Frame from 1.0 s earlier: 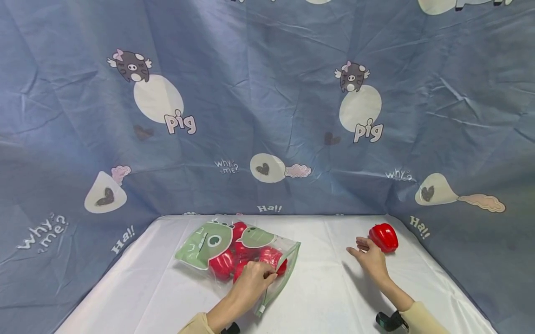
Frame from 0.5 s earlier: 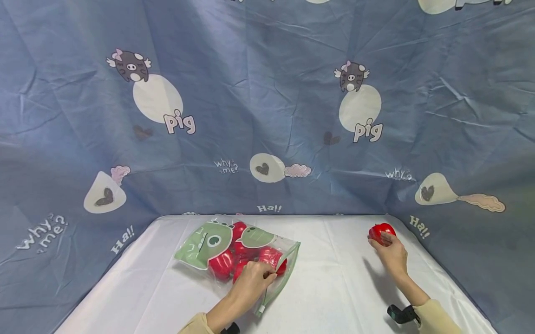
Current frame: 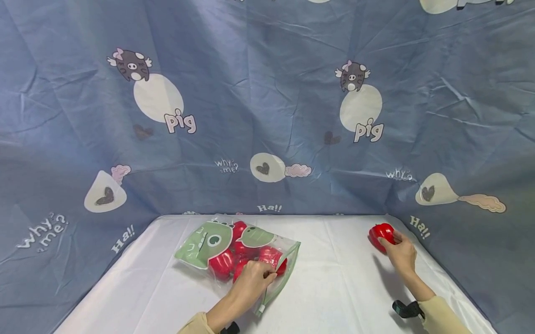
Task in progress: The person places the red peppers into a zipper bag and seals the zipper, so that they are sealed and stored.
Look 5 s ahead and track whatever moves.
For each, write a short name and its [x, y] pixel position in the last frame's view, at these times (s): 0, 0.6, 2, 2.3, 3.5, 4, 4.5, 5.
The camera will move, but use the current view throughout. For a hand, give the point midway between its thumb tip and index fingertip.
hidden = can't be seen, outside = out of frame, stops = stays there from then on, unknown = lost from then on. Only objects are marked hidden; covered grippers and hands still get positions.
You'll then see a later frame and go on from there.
red bell pepper: [383, 238] [384, 238] [359, 237] [350, 240] [314, 265] [303, 274] [293, 276] [287, 276]
right hand: [382, 235] [387, 239] [363, 241] [353, 244] [317, 268] [305, 275] [295, 275] [287, 274]

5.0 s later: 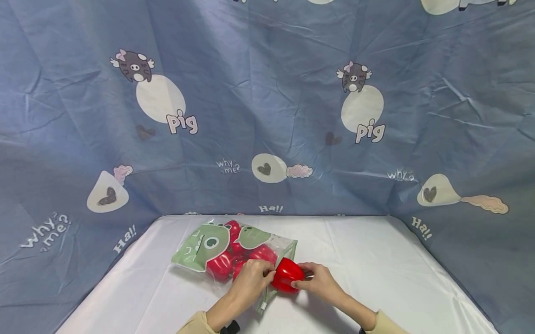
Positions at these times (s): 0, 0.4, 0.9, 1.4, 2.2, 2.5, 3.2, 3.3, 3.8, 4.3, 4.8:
red bell pepper: [288, 276] [287, 277] [281, 275] [277, 272] [277, 265] [277, 266] [278, 260] [278, 259] [270, 261] [264, 260] [261, 258]
right hand: [289, 275] [287, 277] [279, 274] [277, 270] [276, 263] [278, 263] [277, 260] [278, 261] [275, 269] [270, 271] [267, 275]

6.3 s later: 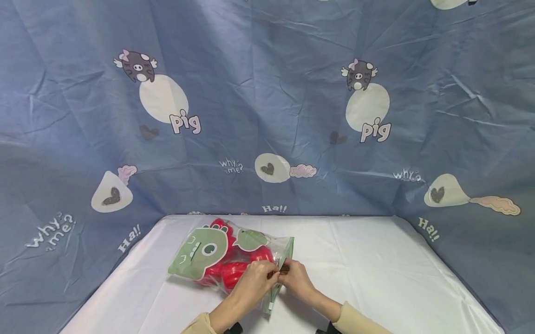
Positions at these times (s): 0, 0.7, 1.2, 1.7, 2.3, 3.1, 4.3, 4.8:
left hand: [273, 274] [274, 275] [275, 277] [275, 277] [261, 285] [254, 301] [256, 306] [257, 306]
right hand: [267, 272] [281, 271] [284, 276] [287, 279] [287, 279] [286, 282] [269, 299] [267, 302]

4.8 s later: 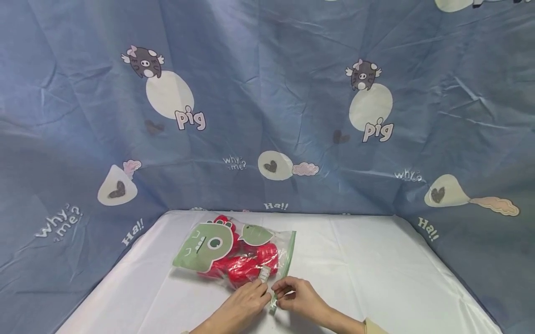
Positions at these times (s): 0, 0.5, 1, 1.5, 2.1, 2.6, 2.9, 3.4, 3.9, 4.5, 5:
left hand: [260, 300] [254, 300] [252, 300] [253, 298] [260, 301] [262, 304] [262, 305] [261, 307] [260, 310] [259, 312] [258, 315]
right hand: [270, 296] [268, 296] [263, 301] [260, 302] [261, 302] [260, 304] [260, 305] [261, 305] [266, 299] [273, 284] [280, 275]

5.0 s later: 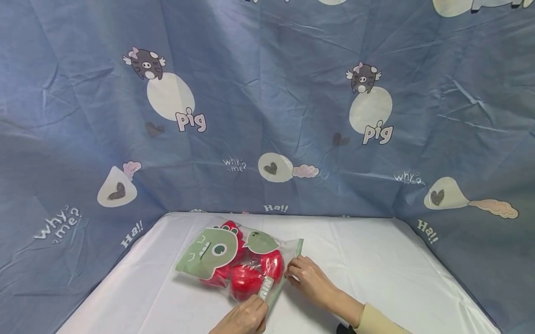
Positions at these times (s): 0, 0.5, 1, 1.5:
left hand: [258, 318] [259, 321] [265, 328] [269, 331]
right hand: [281, 277] [291, 264] [304, 255] [306, 253]

